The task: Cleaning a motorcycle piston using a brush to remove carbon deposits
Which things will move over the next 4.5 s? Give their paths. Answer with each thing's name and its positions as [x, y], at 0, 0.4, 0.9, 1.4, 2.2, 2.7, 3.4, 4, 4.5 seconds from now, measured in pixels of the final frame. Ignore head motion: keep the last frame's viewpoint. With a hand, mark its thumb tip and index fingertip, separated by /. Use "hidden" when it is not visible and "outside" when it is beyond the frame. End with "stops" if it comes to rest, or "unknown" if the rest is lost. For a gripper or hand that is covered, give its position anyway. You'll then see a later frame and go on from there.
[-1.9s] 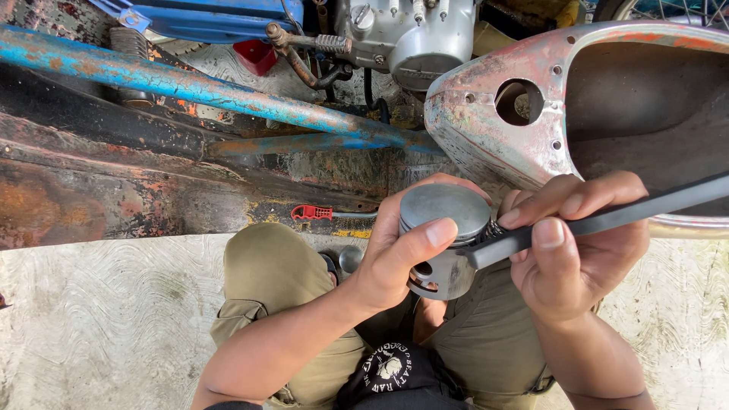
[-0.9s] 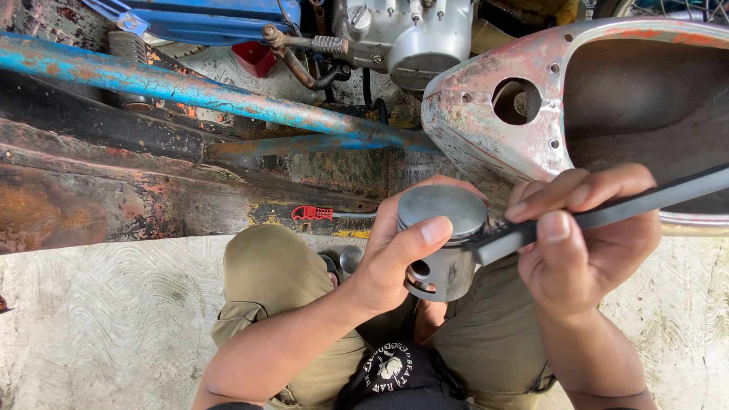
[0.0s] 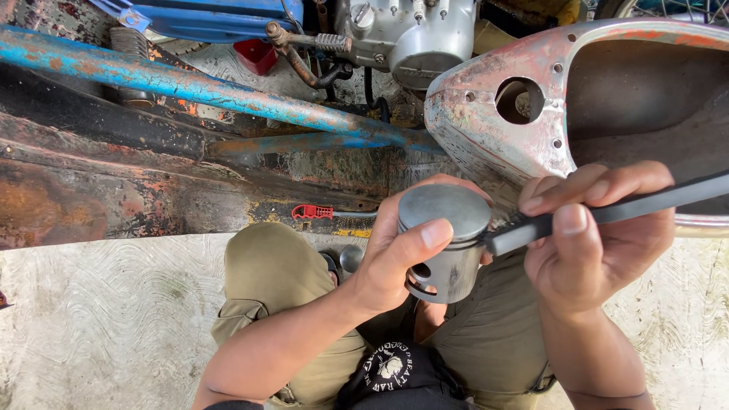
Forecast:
silver metal piston: [443, 241] [446, 243] [445, 243] [448, 245] [448, 241] [449, 244] [445, 233] [451, 246] [468, 289]
dark gray long-handled brush: [613, 212] [612, 216] [614, 210] [613, 217] [610, 220] [615, 212] [603, 207] [634, 221] [665, 282]
left hand: [446, 228]/[483, 205] [448, 230]/[485, 208] [447, 230]/[483, 205] [454, 229]/[488, 209] [452, 225]/[484, 205] [453, 228]/[488, 207] [448, 214]/[478, 199] [455, 227]/[488, 211] [475, 274]/[510, 249]
right hand: [573, 206]/[596, 196] [571, 210]/[594, 200] [575, 204]/[598, 196] [571, 212]/[595, 203] [573, 213]/[595, 206] [576, 205]/[599, 197] [541, 204]/[562, 200] [577, 211]/[602, 205] [609, 273]/[626, 255]

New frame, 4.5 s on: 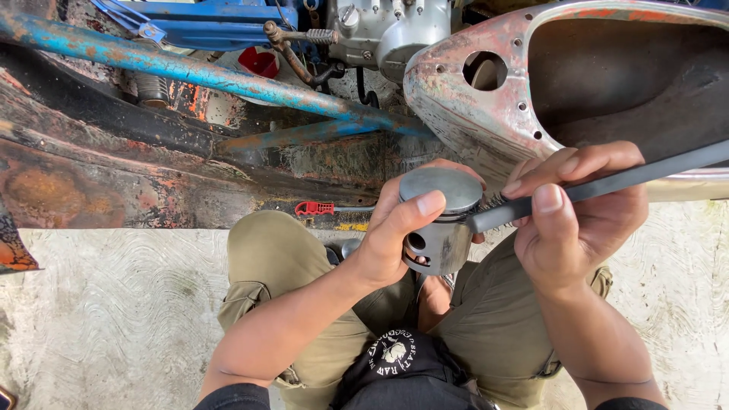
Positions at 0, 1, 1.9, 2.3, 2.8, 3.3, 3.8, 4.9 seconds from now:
silver metal piston: [440, 220] [444, 245] [442, 223] [436, 207] [442, 197] [434, 182] stops
dark gray long-handled brush: [600, 186] [606, 230] [596, 207] [594, 190] [573, 168] [567, 151] [562, 155] [566, 146]
left hand: [441, 198]/[476, 185] [444, 233]/[479, 208] [444, 218]/[478, 192] [446, 210]/[467, 176] [493, 225]/[462, 157] [483, 204]/[449, 140] [481, 215]/[446, 140] [481, 220]/[441, 138]
right hand: [552, 183]/[571, 172] [551, 228]/[577, 218] [570, 199]/[597, 191] [575, 182]/[601, 175] [553, 164]/[576, 156] [549, 146]/[567, 139] [529, 165]/[546, 156] [536, 148]/[550, 143]

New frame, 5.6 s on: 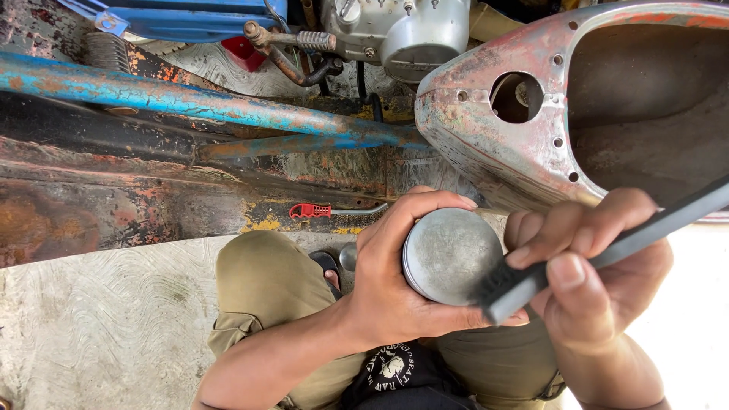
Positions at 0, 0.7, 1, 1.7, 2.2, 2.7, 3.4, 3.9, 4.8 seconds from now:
silver metal piston: [452, 257] [454, 260] [467, 277] [477, 293] [479, 289] [478, 280] [476, 280] [472, 271] [463, 265]
dark gray long-handled brush: [615, 251] [619, 224] [621, 207] [615, 249] [606, 230] [604, 245] [606, 257] [617, 244] [629, 245]
left hand: [505, 313]/[459, 205] [516, 325]/[467, 208] [533, 340]/[479, 223] [534, 328]/[506, 245] [532, 319]/[501, 239] [529, 307]/[502, 234] [485, 298]/[497, 231] [530, 299]/[492, 220] [528, 316]/[474, 213]
right hand: [567, 260]/[585, 245] [570, 231]/[587, 221] [578, 207]/[597, 197] [570, 241]/[593, 235] [566, 225]/[593, 214] [540, 254]/[569, 242] [541, 280]/[561, 262] [567, 236]/[594, 228] [587, 247]/[605, 233]

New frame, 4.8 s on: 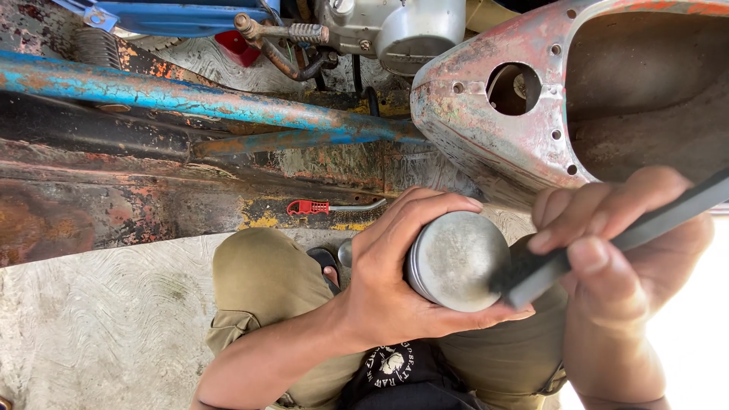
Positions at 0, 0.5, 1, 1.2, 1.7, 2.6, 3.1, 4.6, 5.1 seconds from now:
silver metal piston: [458, 261] [457, 267] [457, 269] [455, 266] [454, 262] [465, 272] [467, 273] [476, 278] [475, 280]
dark gray long-handled brush: [627, 239] [629, 227] [628, 248] [629, 223] [625, 249] [623, 206] [618, 233] [619, 202] [611, 246]
left hand: [525, 312]/[469, 208] [528, 324]/[471, 212] [505, 324]/[465, 211] [527, 324]/[467, 208] [509, 326]/[460, 206] [535, 325]/[479, 215] [532, 318]/[482, 218] [538, 304]/[494, 230] [520, 302]/[499, 232]
right hand: [584, 241]/[603, 227] [584, 236]/[594, 224] [575, 269]/[585, 250] [584, 229]/[592, 217] [578, 262]/[590, 245] [580, 207]/[591, 198] [554, 251]/[571, 239] [562, 211]/[580, 203] [527, 275]/[546, 257]

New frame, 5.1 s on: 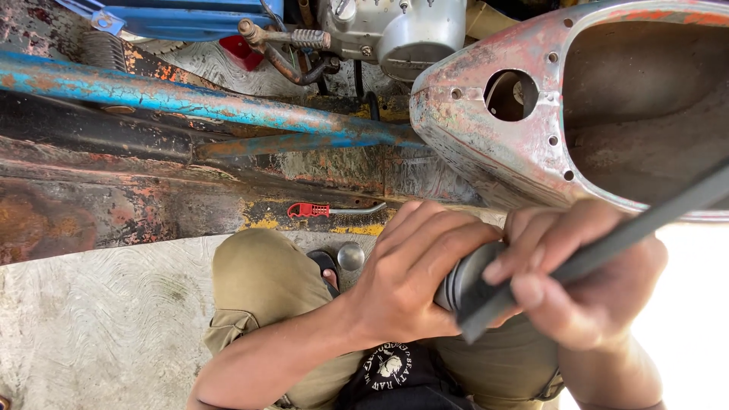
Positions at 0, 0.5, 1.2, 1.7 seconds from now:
dark gray long-handled brush: [604, 251] [606, 271] [603, 289] [609, 268]
left hand: [514, 305]/[494, 235] [513, 310]/[500, 241] [493, 293]/[503, 250] [529, 311]/[500, 243]
right hand: [521, 278]/[540, 261] [534, 283]/[550, 267] [522, 308]/[545, 287] [554, 273]/[575, 255]

